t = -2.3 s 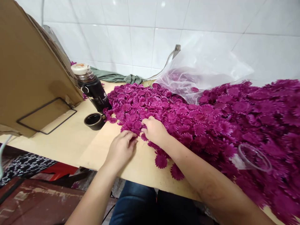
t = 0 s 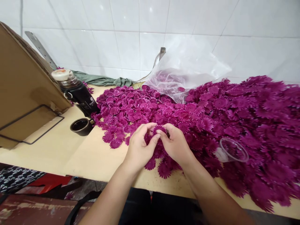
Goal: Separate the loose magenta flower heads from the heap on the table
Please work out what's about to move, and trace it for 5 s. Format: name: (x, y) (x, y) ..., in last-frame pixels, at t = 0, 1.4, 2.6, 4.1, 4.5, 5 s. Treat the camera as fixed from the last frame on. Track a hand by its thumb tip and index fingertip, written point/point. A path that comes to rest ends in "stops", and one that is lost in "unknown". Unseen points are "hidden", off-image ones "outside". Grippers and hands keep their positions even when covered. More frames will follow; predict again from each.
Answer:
stack of magenta flower heads: (158, 131) (167, 137) (165, 133) (169, 134) (165, 128) (162, 138)
left hand: (157, 134)/(157, 125) (150, 124)/(146, 112) (167, 132)/(172, 129) (148, 124)/(146, 114) (166, 134)/(166, 123) (143, 114)/(141, 115)
right hand: (158, 131)/(158, 134) (164, 136)/(164, 142) (166, 125)/(162, 136) (165, 134)/(160, 134) (166, 122)/(162, 135) (159, 139)/(155, 137)

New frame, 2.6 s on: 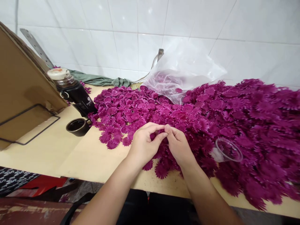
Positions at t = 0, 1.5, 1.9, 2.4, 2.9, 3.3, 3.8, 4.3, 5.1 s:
stack of magenta flower heads: (162, 133) (165, 135) (162, 128) (159, 139) (160, 131) (160, 133) (156, 139) (165, 138) (165, 132)
small bunch of magenta flower heads: hidden hidden hidden hidden hidden hidden (149, 120) (149, 123) (156, 129)
left hand: (164, 133)/(169, 130) (145, 124)/(144, 114) (163, 135)/(163, 123) (141, 114)/(139, 115) (162, 135)/(164, 125) (159, 127)/(160, 127) (143, 114)/(143, 115) (152, 123)/(151, 118) (159, 131)/(159, 124)
right hand: (163, 126)/(159, 136) (162, 134)/(157, 134) (163, 123)/(159, 135) (156, 139)/(152, 137) (162, 127)/(162, 138) (155, 134)/(153, 134) (154, 141)/(153, 145) (163, 139)/(158, 135) (161, 133)/(161, 132)

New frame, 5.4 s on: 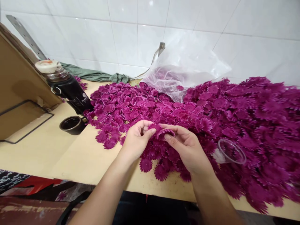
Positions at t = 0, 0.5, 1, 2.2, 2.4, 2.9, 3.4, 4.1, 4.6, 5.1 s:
stack of magenta flower heads: (166, 134) (159, 135) (177, 126) hidden hidden hidden hidden hidden hidden hidden
small bunch of magenta flower heads: (154, 129) (151, 128) (140, 122) (152, 129) (151, 131) (143, 133) (148, 131) (145, 133) (148, 133) (145, 135)
magenta flower head: hidden hidden hidden hidden hidden hidden hidden hidden (154, 125) (183, 101)
left hand: (155, 130)/(155, 127) (159, 125)/(152, 125) (147, 120)/(142, 119) (156, 123)/(145, 135) (155, 125)/(146, 137) (148, 132)/(146, 135) (152, 127)/(143, 139) (148, 133)/(139, 141) (156, 133)/(143, 142) (149, 138)/(147, 137)
right hand: (162, 136)/(161, 131) (158, 138)/(156, 135) (173, 126)/(172, 124) (151, 134)/(153, 124) (152, 132)/(151, 130) (183, 104)/(184, 105) (149, 133)/(148, 132) (167, 113)/(168, 105) (155, 128)/(159, 128) (177, 103)/(181, 99)

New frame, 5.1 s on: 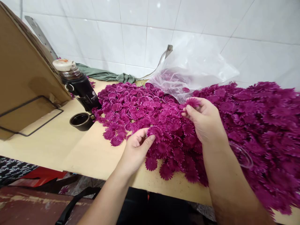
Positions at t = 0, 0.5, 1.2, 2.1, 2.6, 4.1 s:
small bunch of magenta flower heads: (154, 134) (157, 134) (152, 132) (153, 131) (154, 134) (146, 135)
left hand: (159, 136)/(156, 136) (159, 132)/(154, 142) (159, 133)/(151, 140) (160, 129)/(151, 138) (159, 136)/(152, 143) (153, 133)/(147, 141)
right hand: (186, 105)/(190, 101) (157, 137)/(157, 137) (163, 123)/(162, 118) (158, 129)/(160, 123) (169, 116)/(171, 118) (170, 116)/(170, 113)

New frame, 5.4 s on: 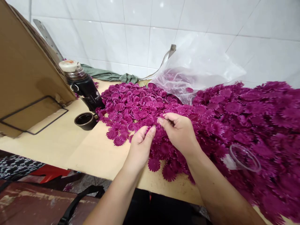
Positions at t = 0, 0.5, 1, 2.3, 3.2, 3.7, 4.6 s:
small bunch of magenta flower heads: (153, 129) (153, 137) (158, 136) (156, 138) (158, 138) (155, 135) (156, 138)
left hand: (158, 127)/(153, 138) (161, 136)/(156, 143) (166, 135)/(161, 142) (164, 140)/(155, 148) (163, 139)/(157, 145) (160, 133)/(157, 140) (159, 134)/(155, 144)
right hand: (160, 118)/(165, 129) (170, 119)/(171, 110) (168, 125)/(166, 127) (178, 113)/(174, 119) (173, 116)/(171, 117) (154, 141)/(153, 142) (154, 146)/(153, 142)

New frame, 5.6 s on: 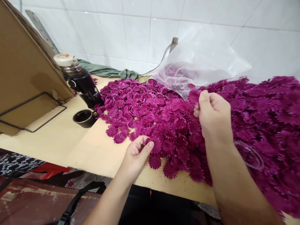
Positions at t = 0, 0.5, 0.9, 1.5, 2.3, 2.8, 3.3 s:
small bunch of magenta flower heads: (154, 144) (154, 142) (151, 138) (143, 135) (166, 118) stops
left hand: (158, 143)/(156, 146) (158, 138)/(153, 143) (157, 135)/(149, 147) (145, 128)/(142, 138) (169, 120)/(170, 125) (167, 120)/(168, 125) (167, 120)/(169, 122)
right hand: (200, 92)/(197, 105) (177, 115)/(176, 117) (163, 118)/(166, 115) (162, 120)/(162, 121) (167, 115)/(171, 115) (170, 113)/(172, 110) (169, 114)/(172, 113)

